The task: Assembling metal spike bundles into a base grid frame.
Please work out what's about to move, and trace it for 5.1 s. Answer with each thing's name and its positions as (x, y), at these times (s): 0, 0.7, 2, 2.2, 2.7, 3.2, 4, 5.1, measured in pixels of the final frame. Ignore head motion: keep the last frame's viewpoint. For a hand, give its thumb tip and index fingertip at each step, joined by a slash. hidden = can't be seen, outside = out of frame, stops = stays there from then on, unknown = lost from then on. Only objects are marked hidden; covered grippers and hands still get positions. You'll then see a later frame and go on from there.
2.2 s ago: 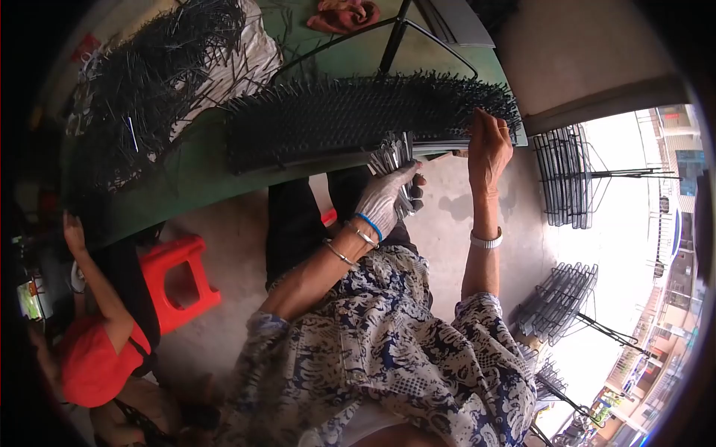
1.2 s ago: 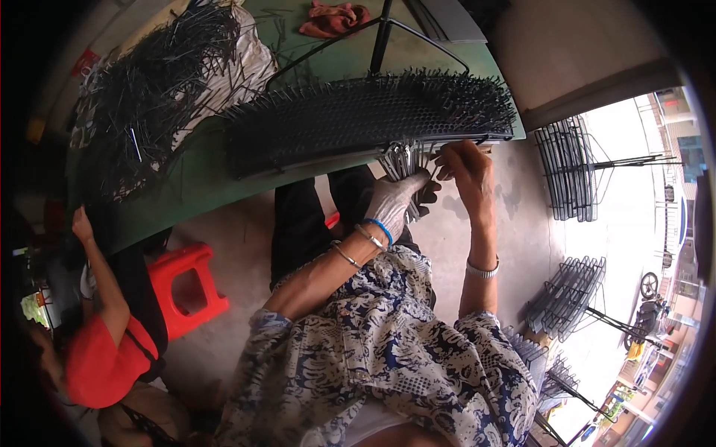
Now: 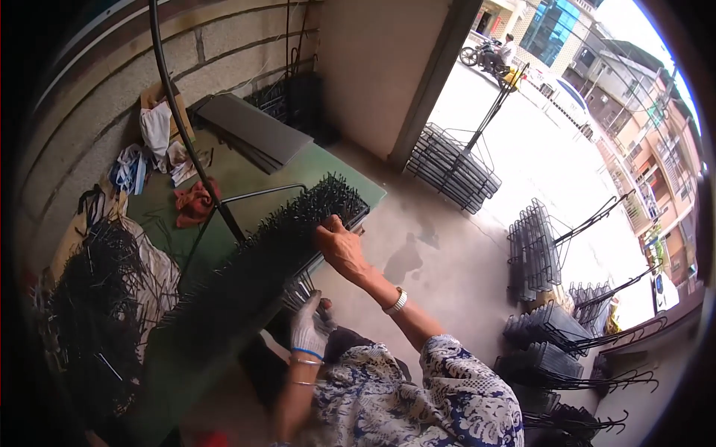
bundle of metal spikes: (301, 295) (281, 285) (231, 340) (225, 342) (225, 346) stops
thin metal spike: hidden hidden (244, 318) (230, 314) (229, 323) (224, 328) (172, 297) (168, 306)
left hand: (315, 292)/(317, 296) (299, 282)/(302, 275) (244, 331)/(248, 328) (238, 332)/(242, 330) (237, 337)/(241, 333) (233, 343)/(235, 340) (231, 337)/(237, 336) (233, 336)/(237, 330)
right hand: (322, 237)/(321, 236) (307, 261)/(295, 258) (227, 303)/(226, 302) (220, 301)/(219, 300) (220, 312)/(215, 309) (213, 317)/(213, 317) (172, 286)/(171, 285) (163, 294)/(163, 291)

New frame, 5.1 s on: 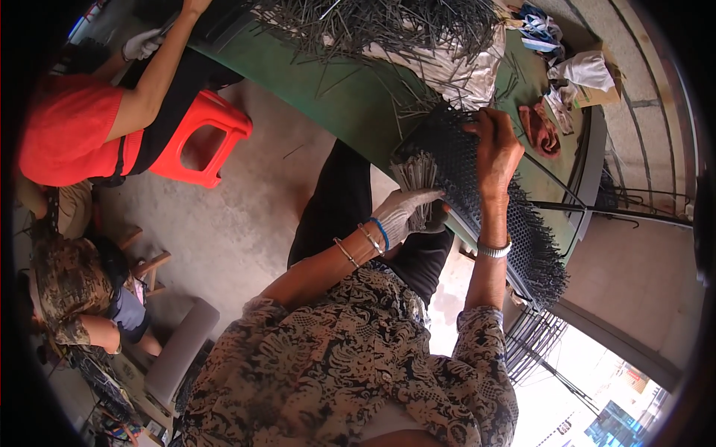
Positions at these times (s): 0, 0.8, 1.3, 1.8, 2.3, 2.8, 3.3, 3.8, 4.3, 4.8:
bundle of metal spikes: (416, 177) (414, 179) (381, 145) (369, 127) (376, 135) (411, 175) (442, 196) (432, 195) stops
black perforated grid frame with hanger: (483, 201) (483, 201) (483, 201) (490, 217) (495, 212) (508, 221) stops
left hand: (437, 192)/(442, 196) (433, 188)/(436, 196) (404, 151)/(403, 146) (389, 127)/(382, 146) (398, 140)/(394, 149) (432, 187)/(427, 194) (461, 213)/(461, 219) (447, 209)/(447, 215) stops
right hand: (488, 115)/(486, 111) (466, 108)/(467, 100) (491, 194)/(468, 192) (503, 255)/(472, 250) (512, 256)/(483, 250) (510, 249)/(489, 252) (480, 205)/(478, 206) (508, 154)/(509, 154) (486, 147)/(488, 147) (491, 190)/(487, 191)

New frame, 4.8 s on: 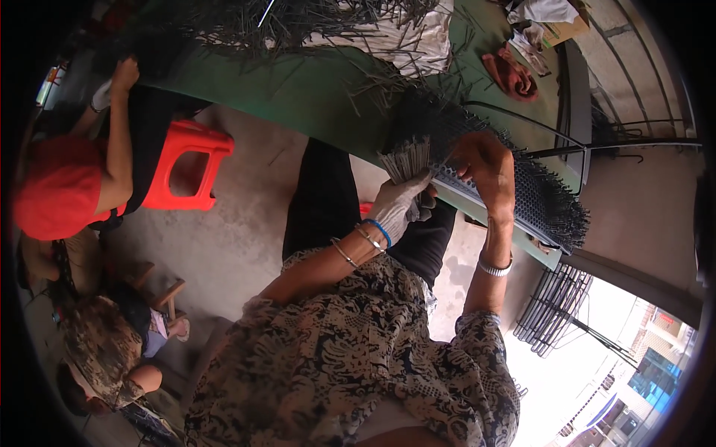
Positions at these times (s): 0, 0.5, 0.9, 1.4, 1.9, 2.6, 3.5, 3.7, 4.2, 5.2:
right hand: (464, 144)/(460, 146) (475, 104)/(475, 100) (476, 107)/(473, 103) (457, 107)/(456, 100) (445, 152)/(442, 151) (464, 109)/(464, 104) (490, 112)/(492, 107) (486, 113)/(488, 107) (465, 109)/(465, 102) (467, 115)/(468, 110)

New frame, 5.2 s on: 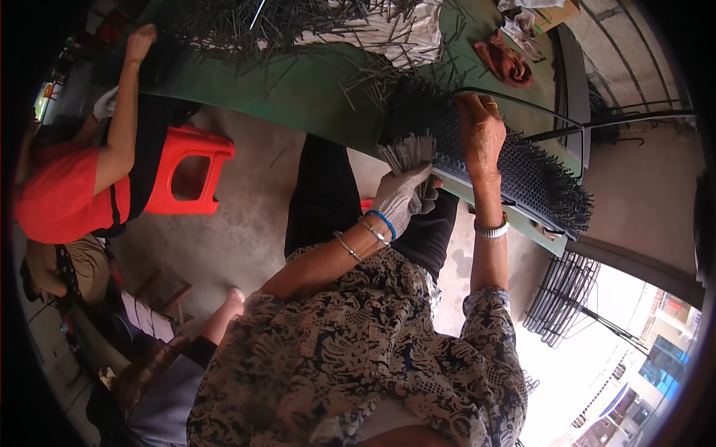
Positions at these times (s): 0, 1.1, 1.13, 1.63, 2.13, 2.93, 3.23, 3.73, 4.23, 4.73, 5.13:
left hand: (429, 165)/(432, 172) (437, 164)/(440, 171) (438, 164)/(441, 171) (443, 163)/(445, 171) (444, 164)/(446, 170) (444, 166)/(443, 173) (448, 164)/(448, 173) (441, 163)/(444, 170) (443, 167)/(446, 177) stops
right hand: (462, 103)/(463, 98) (488, 99)/(491, 97) (485, 100)/(488, 97) (459, 142)/(457, 140) (503, 109)/(505, 106) (463, 135)/(463, 134) (456, 148)/(454, 148) (503, 124)/(504, 123) (481, 114)/(484, 107) (478, 143)/(475, 144) (498, 130)/(498, 128)

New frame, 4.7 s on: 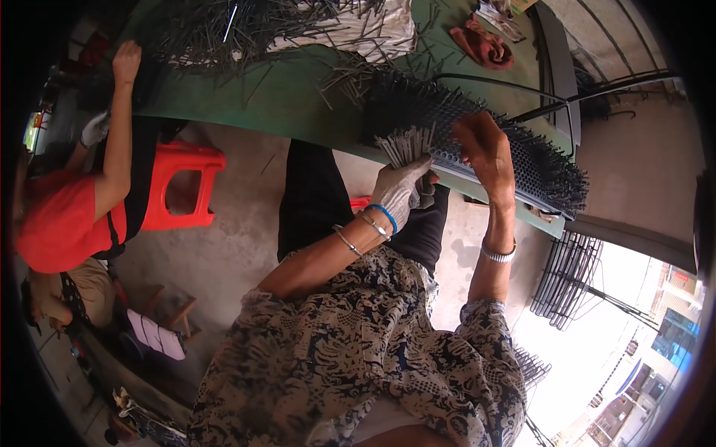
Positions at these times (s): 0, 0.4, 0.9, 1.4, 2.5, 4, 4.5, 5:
left hand: (430, 157)/(432, 166) (429, 158)/(432, 164) (430, 160)/(433, 166) (434, 160)/(435, 165) (439, 154)/(441, 163) (445, 163)/(447, 165) (446, 165)/(449, 164) (441, 162)/(443, 164)
right hand: (459, 130)/(457, 131) (480, 114)/(479, 113) (485, 94)/(484, 90) (467, 92)/(469, 87) (491, 112)/(493, 110) (456, 142)/(459, 145) (457, 142)/(456, 139) (458, 145)/(454, 141)

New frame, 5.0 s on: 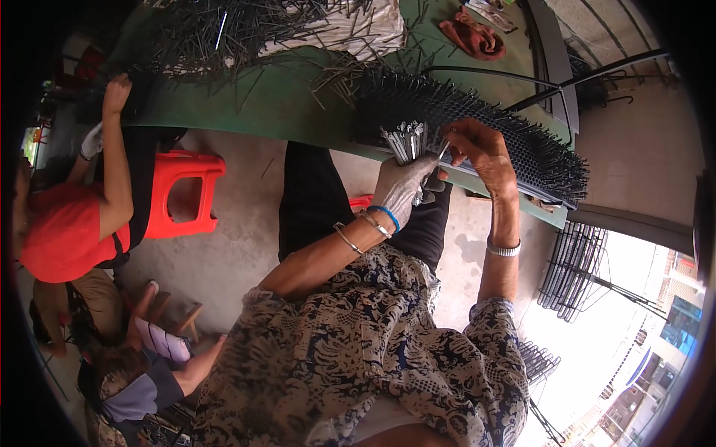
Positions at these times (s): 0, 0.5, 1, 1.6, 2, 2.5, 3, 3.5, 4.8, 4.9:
bundle of metal spikes: (407, 144) (413, 147) (406, 151) (410, 158) (408, 155) (411, 153) (411, 149) (419, 147) (421, 153) (422, 154)
thin metal spike: (443, 150) (457, 147) (489, 109) (478, 95) hidden hidden hidden hidden hidden hidden
left hand: (435, 155)/(437, 158) (438, 159)/(438, 163) (431, 164)/(431, 172) (433, 170)/(433, 178) (432, 166)/(431, 174) (436, 163)/(435, 170) (435, 159)/(436, 166) (447, 159)/(448, 163) (441, 162)/(444, 167) (441, 161)/(443, 167)
right hand: (451, 137)/(447, 134) (475, 131)/(470, 130) (502, 105)/(497, 103) (495, 92)/(491, 89) (483, 92)/(481, 88) (470, 92)/(469, 85) (473, 91)/(474, 83) (457, 135)/(452, 129) (501, 104)/(499, 99) (499, 103)/(496, 98)

